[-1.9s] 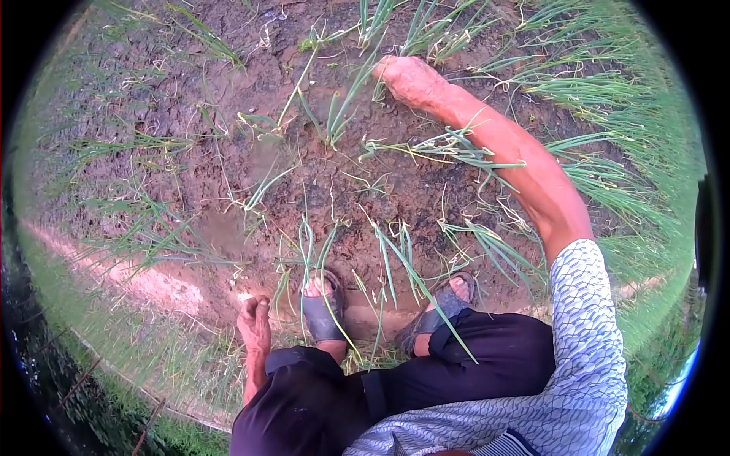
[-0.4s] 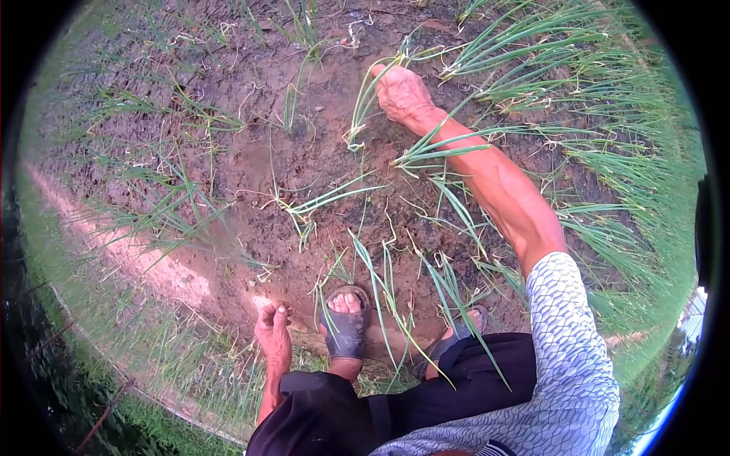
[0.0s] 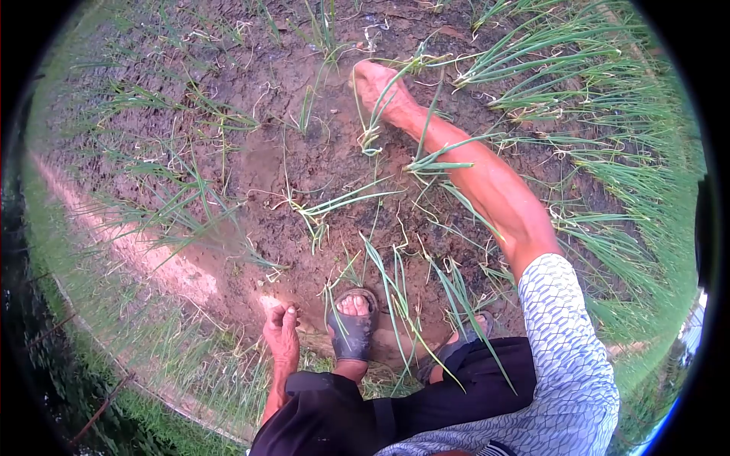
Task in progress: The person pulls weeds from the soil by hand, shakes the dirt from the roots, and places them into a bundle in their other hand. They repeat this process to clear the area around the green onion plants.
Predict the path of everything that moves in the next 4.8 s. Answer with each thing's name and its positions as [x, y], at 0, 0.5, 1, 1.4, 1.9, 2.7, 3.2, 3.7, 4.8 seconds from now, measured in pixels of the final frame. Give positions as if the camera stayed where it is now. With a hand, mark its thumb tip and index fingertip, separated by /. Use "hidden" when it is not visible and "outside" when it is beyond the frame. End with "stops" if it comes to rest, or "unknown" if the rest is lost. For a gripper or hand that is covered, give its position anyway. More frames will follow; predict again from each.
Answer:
bundle of grassy weeds: [328, 48] [328, 58] [426, 62] [423, 57] [423, 54] [448, 39] [446, 44] [437, 52] [661, 298]
left hand: [291, 308]/[291, 305] [283, 314]/[284, 312] [290, 302]/[291, 299] [289, 312]/[290, 311] [285, 315]/[285, 313] [290, 325]/[292, 320] [296, 326]/[298, 321] [287, 302]/[286, 295] [587, 314]/[593, 271]
right hand: [355, 80]/[357, 79] [328, 68]/[331, 70] [432, 73]/[433, 65] [437, 56]/[436, 51] [436, 53]/[433, 49] [470, 20]/[472, 25] [472, 28]/[472, 28] [451, 43]/[449, 37] [666, 284]/[664, 266]

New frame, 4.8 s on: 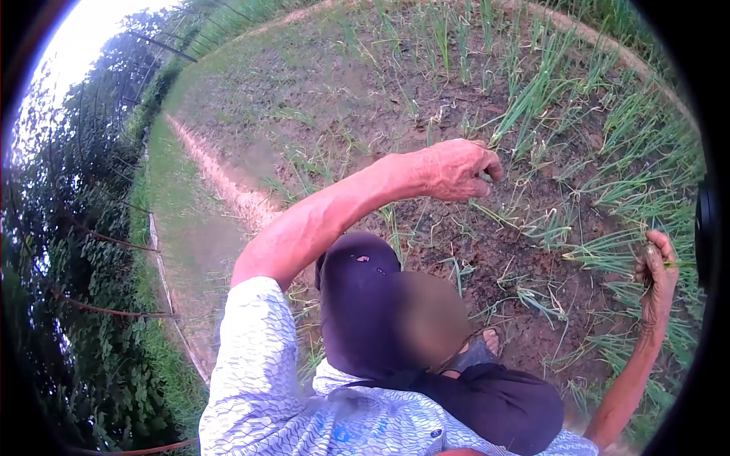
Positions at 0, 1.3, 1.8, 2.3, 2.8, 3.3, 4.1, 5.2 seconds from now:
bundle of grassy weeds: [648, 260] [598, 286] [611, 266] [608, 239] [608, 239] [591, 225] [594, 172] [646, 296]
left hand: [483, 190]/[493, 175] [463, 246]/[469, 231] [436, 265]/[443, 250] [444, 268]/[448, 252] [443, 264]/[446, 250] [440, 255]/[444, 240] [412, 240]/[415, 224] [438, 293]/[445, 286]
right hand: [652, 245]/[651, 235] [599, 287]/[600, 278] [609, 262]/[612, 260] [609, 238]/[608, 237] [607, 236]/[609, 233] [589, 225]/[593, 228] [593, 166]/[596, 160] [657, 277]/[653, 266]

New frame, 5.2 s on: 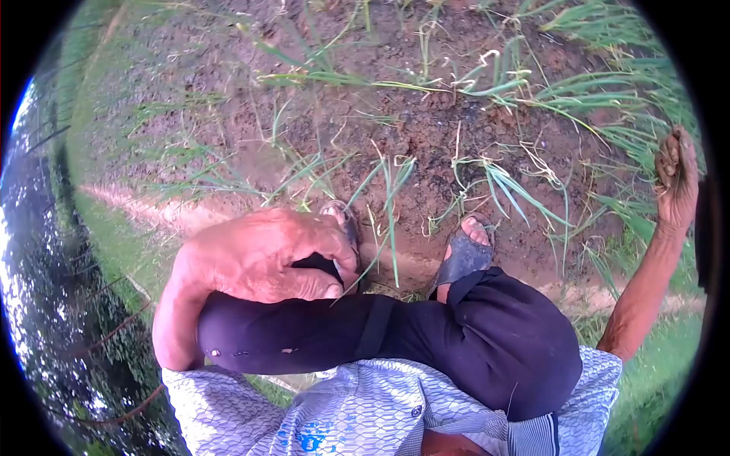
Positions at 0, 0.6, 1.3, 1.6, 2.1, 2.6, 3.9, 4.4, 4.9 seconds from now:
bundle of grassy weeds: [668, 166] [558, 291] [572, 278] [570, 272] [587, 273] [563, 286] [580, 281] [561, 304] [585, 270]
left hand: [339, 300]/[352, 270] [394, 252]/[385, 197] [407, 192]/[394, 151] [415, 199]/[400, 157] [411, 203]/[392, 160] [415, 202]/[397, 161] [409, 212]/[390, 169] [414, 207]/[396, 166] [397, 201]/[387, 164]
right hand: [678, 142]/[668, 123] [558, 291]/[562, 287] [568, 279]/[574, 275] [568, 274]/[573, 266] [586, 277]/[588, 271] [564, 296]/[569, 291] [578, 284]/[585, 282] [560, 300]/[561, 298] [584, 270]/[593, 265]

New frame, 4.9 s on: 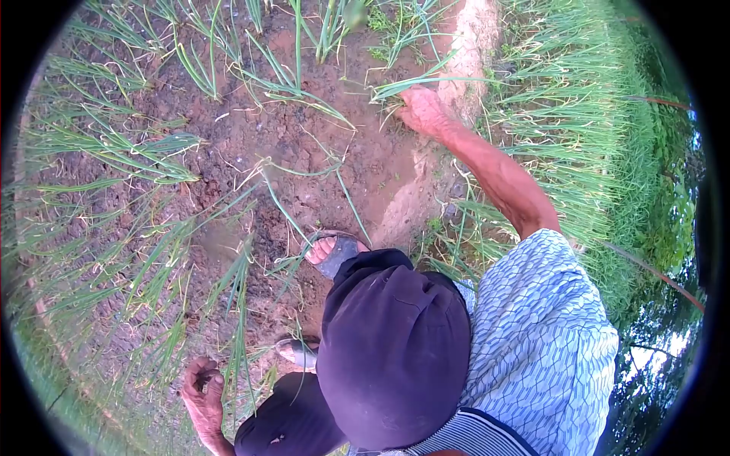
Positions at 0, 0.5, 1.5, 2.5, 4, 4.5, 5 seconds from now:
bundle of grassy weeds: [398, 106] [419, 53] [437, 56] [388, 107] hidden [169, 294] [210, 277]
left hand: [221, 375]/[206, 362] [214, 373]/[199, 359] [236, 400]/[215, 358] [226, 382]/[203, 334] unknown
right hand: [396, 108]/[396, 91] [422, 48]/[424, 35] [428, 55]/[429, 58] [391, 113]/[389, 97] unknown

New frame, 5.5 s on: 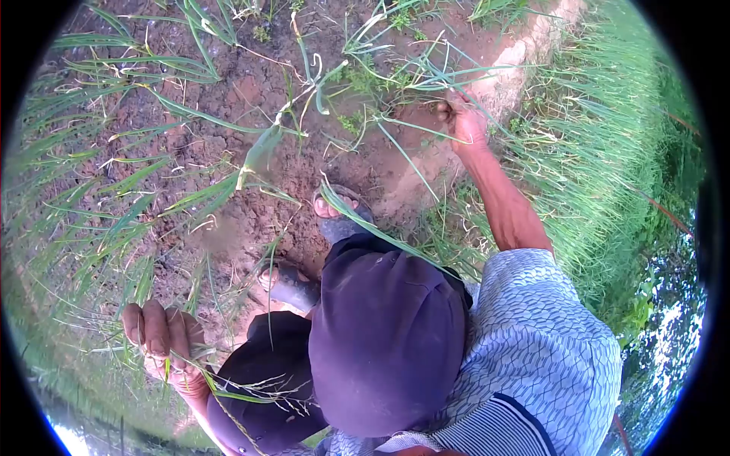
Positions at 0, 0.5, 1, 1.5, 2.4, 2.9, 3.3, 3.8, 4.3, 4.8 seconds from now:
bundle of grassy weeds: [177, 359] [162, 328] [157, 328] [163, 319] [165, 311] [166, 306] [167, 310] [170, 300] stops
bunch of small leafy weeds: [354, 123] [354, 123] [354, 123] [354, 123] [345, 133] [414, 123] [379, 124] [380, 95] [379, 95] [348, 85]
left hand: [139, 315]/[135, 323] [141, 324]/[130, 308] [147, 325]/[133, 305] [151, 315]/[140, 298] [155, 306]/[146, 284] [153, 298]/[146, 280] [154, 298]/[146, 283] [156, 290]/[151, 273] stops
right hand: [442, 93]/[438, 93] [386, 123]/[380, 104] [394, 118]/[397, 115] [371, 129]/[380, 109] [359, 142]/[358, 132] [406, 131]/[400, 110] [390, 113]/[375, 107] [392, 104]/[388, 87] [378, 96]/[377, 81] [359, 82]/[359, 73]

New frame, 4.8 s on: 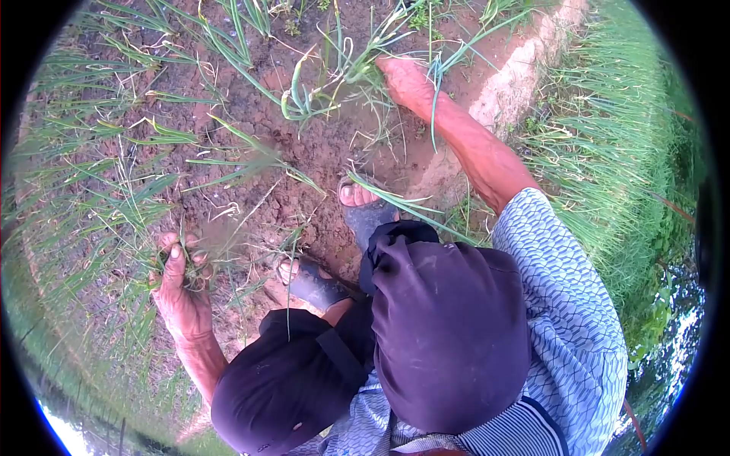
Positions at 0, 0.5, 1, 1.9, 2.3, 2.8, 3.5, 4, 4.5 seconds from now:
bunch of small leafy weeds: [373, 80] [403, 98] [391, 76] [398, 74] [369, 82] [347, 83] [343, 104] [407, 61] [401, 69]
right hand: [383, 76]/[384, 68] [397, 75]/[398, 69] [390, 70]/[390, 63] [385, 74]/[388, 64] [369, 81]/[359, 62] [343, 88]/[352, 74] [351, 104]/[344, 86] [425, 60]/[423, 53] [424, 63]/[420, 60]

